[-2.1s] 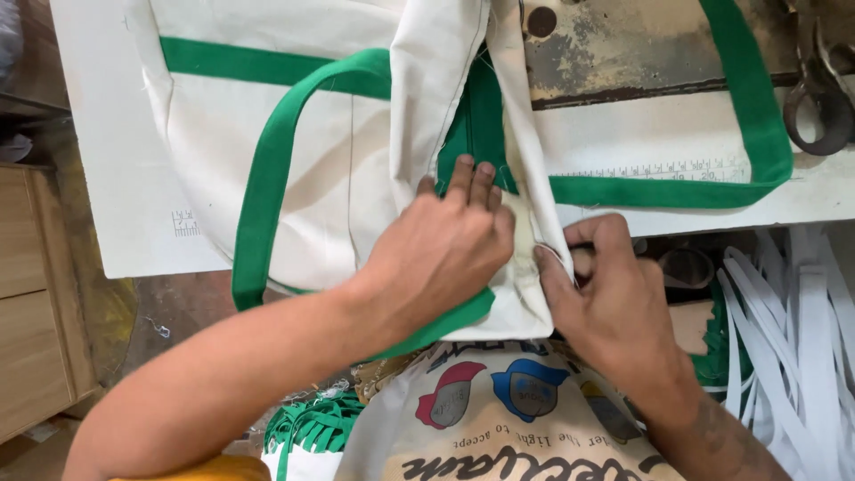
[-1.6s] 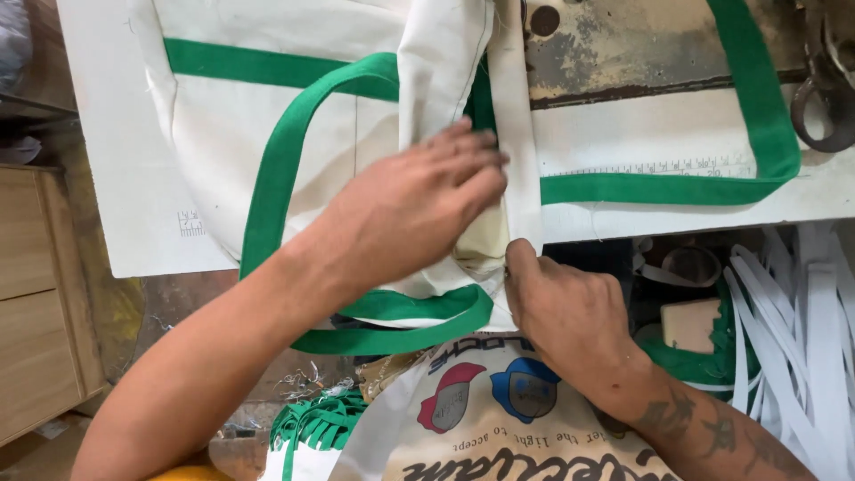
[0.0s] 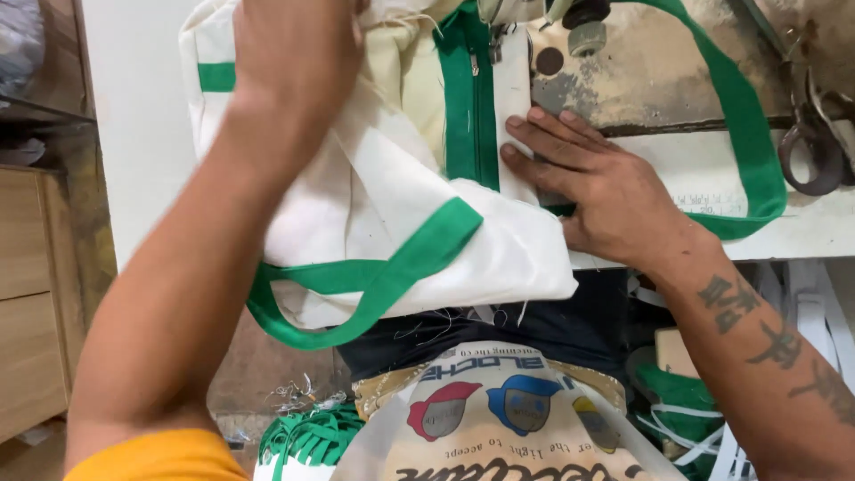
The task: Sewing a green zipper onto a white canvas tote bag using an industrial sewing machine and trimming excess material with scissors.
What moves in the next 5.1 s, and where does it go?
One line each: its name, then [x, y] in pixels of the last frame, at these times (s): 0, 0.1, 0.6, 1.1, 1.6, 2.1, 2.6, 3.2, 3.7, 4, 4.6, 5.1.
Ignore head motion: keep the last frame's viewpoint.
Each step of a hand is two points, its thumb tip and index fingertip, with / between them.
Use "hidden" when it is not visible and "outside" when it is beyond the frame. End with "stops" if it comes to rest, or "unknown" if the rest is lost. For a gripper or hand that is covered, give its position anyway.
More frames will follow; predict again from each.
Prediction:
white canvas tote bag with green straps and zipper: [374, 167] [334, 152] [363, 160] [365, 159] [365, 152] [367, 132] [356, 68] [368, 5] [340, 45] [329, 89] [345, 109] [345, 110]
right hand: [518, 223]/[503, 155] [516, 220]/[505, 152] [497, 292]/[549, 265] [522, 298]/[531, 288] [518, 232]/[519, 179] [514, 222]/[505, 158] [514, 171]/[499, 111] [524, 133]/[500, 81] [498, 322]/[489, 300] [505, 362]/[506, 306] [537, 211]/[547, 190] [519, 218]/[520, 200]

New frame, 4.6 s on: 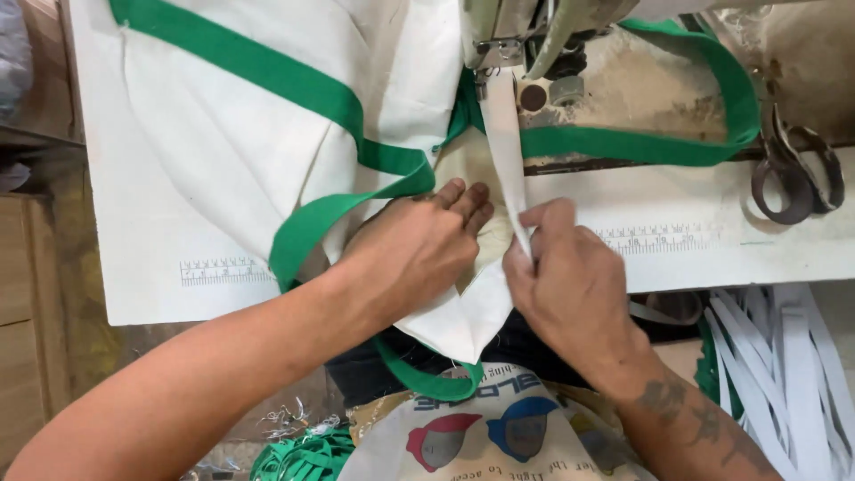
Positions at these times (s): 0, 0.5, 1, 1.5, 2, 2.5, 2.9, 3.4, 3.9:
white canvas tote bag with green straps and zipper: [334, 147] [333, 149] [339, 155] [322, 135] [325, 137] [329, 129] [328, 145] [328, 137] [322, 114]
left hand: [455, 245]/[492, 203] [465, 254]/[495, 221] [446, 268]/[485, 216] [469, 194]/[478, 133] [437, 195]/[483, 148] [459, 196]/[481, 137] [433, 231]/[483, 194] [473, 198]/[484, 158] [461, 184]/[482, 140]
right hand: [523, 243]/[532, 222] [506, 250]/[506, 233] [497, 222]/[496, 171] [490, 239]/[488, 183] [486, 240]/[486, 165] [487, 238]/[493, 154] [485, 242]/[491, 188] [485, 237]/[489, 191] [481, 217]/[485, 167]

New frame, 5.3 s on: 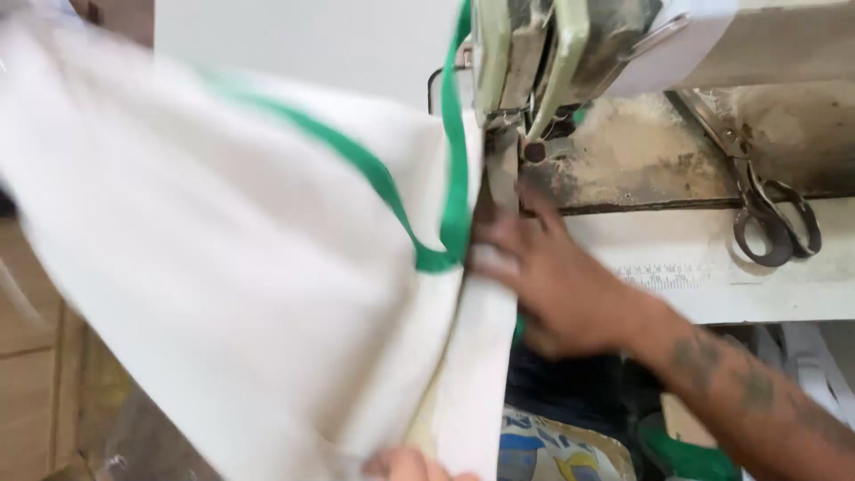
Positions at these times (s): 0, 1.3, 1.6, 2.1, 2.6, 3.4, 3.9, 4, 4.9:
white canvas tote bag with green straps and zipper: [294, 274] [386, 312] [394, 323] [400, 316] [380, 286] [389, 304] [386, 298] [382, 294] [378, 286]
left hand: [386, 318]/[367, 297] [441, 294]/[490, 280] [465, 286]/[408, 292] [478, 292]/[471, 283] [472, 295]/[492, 273] [481, 267]/[491, 248] [504, 339]/[518, 328] [485, 287]/[525, 285] [482, 302]/[502, 254]
right hand: [493, 285]/[466, 270] [525, 312]/[543, 307] [527, 294]/[564, 268] [532, 292]/[554, 284] [509, 312]/[519, 300] [545, 309]/[559, 287] [543, 313]/[555, 285] [546, 314]/[558, 288] [521, 309]/[523, 269]

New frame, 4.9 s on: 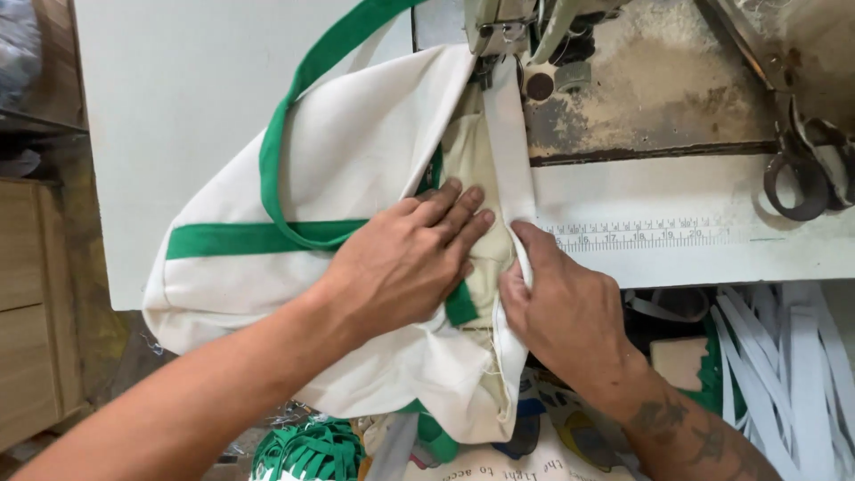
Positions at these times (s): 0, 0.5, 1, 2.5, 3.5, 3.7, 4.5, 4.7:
white canvas tote bag with green straps and zipper: [354, 247] [349, 235] [338, 233] [345, 232] [383, 289] [390, 298] [359, 307] [368, 282]
left hand: [471, 265]/[495, 210] [476, 262]/[495, 213] [466, 241]/[495, 187] [469, 178]/[487, 105] [493, 426]/[521, 435] [462, 226]/[478, 170] [292, 212]/[281, 194] [233, 235]/[243, 194]
right hand: [515, 272]/[518, 227] [503, 265]/[503, 217] [508, 183]/[506, 132] [484, 160]/[487, 78] [501, 331]/[534, 296] [546, 278]/[545, 294] [550, 278]/[545, 251] [516, 290]/[532, 317]

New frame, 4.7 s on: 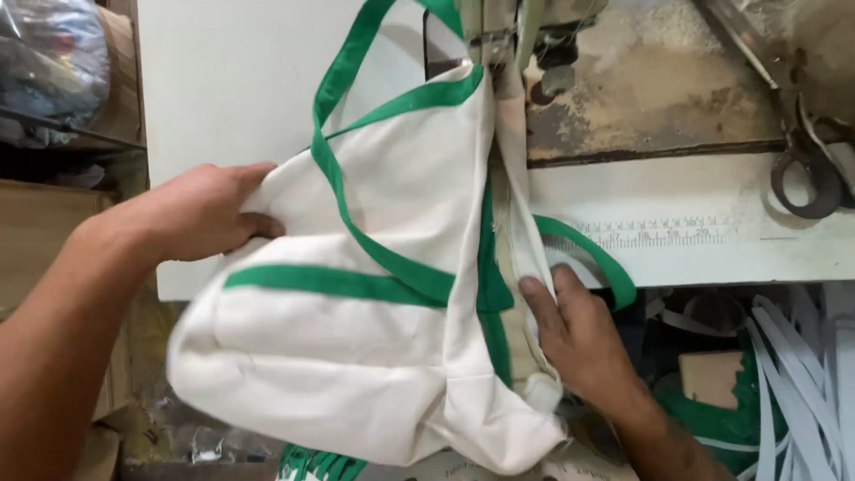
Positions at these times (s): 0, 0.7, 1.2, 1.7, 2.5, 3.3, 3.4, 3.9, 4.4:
white canvas tote bag with green straps and zipper: [387, 274] [407, 286] [407, 255] [403, 249] [388, 254] [389, 235] [390, 234] [390, 206] [386, 218]
left hand: [268, 228]/[277, 194] [483, 233]/[478, 175] [499, 239]/[510, 168] [491, 241]/[502, 154] [479, 241]/[496, 161] [468, 218]/[495, 140] [467, 211]/[494, 134] [490, 297]/[482, 244] [485, 285]/[503, 224]
right hand: [528, 284]/[545, 311] [542, 313]/[552, 311] [596, 268]/[619, 223] [516, 220]/[512, 151] [496, 208]/[495, 152] [498, 182]/[494, 122] [499, 175]/[494, 117] [539, 321]/[567, 304] [502, 343]/[507, 335]

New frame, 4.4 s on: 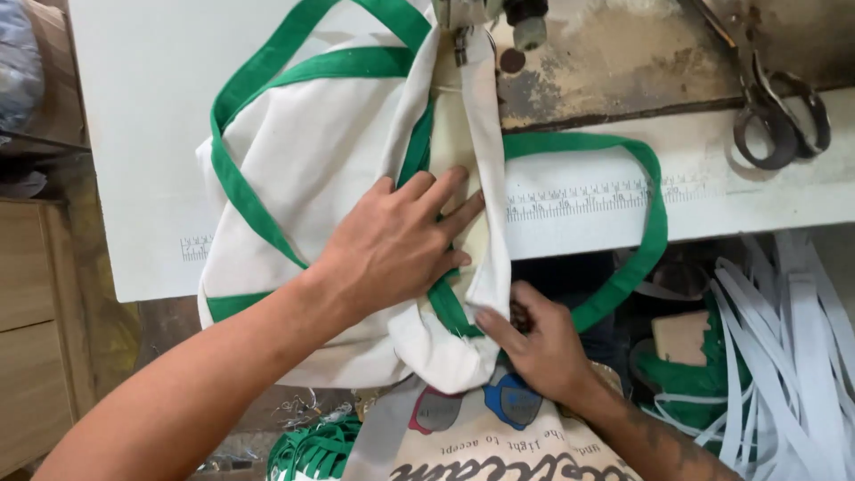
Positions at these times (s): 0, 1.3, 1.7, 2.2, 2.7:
white canvas tote bag with green straps and zipper: [361, 200] [361, 212] [358, 211] [353, 214] [348, 214]
left hand: [467, 262]/[481, 199] [451, 228]/[475, 166] [455, 198]/[473, 140] [434, 189]/[462, 139] [433, 167]/[460, 116]
right hand: [487, 320]/[491, 312] [490, 205]/[480, 140] [491, 208]/[472, 113] [482, 202]/[461, 103] [484, 181]/[460, 81]

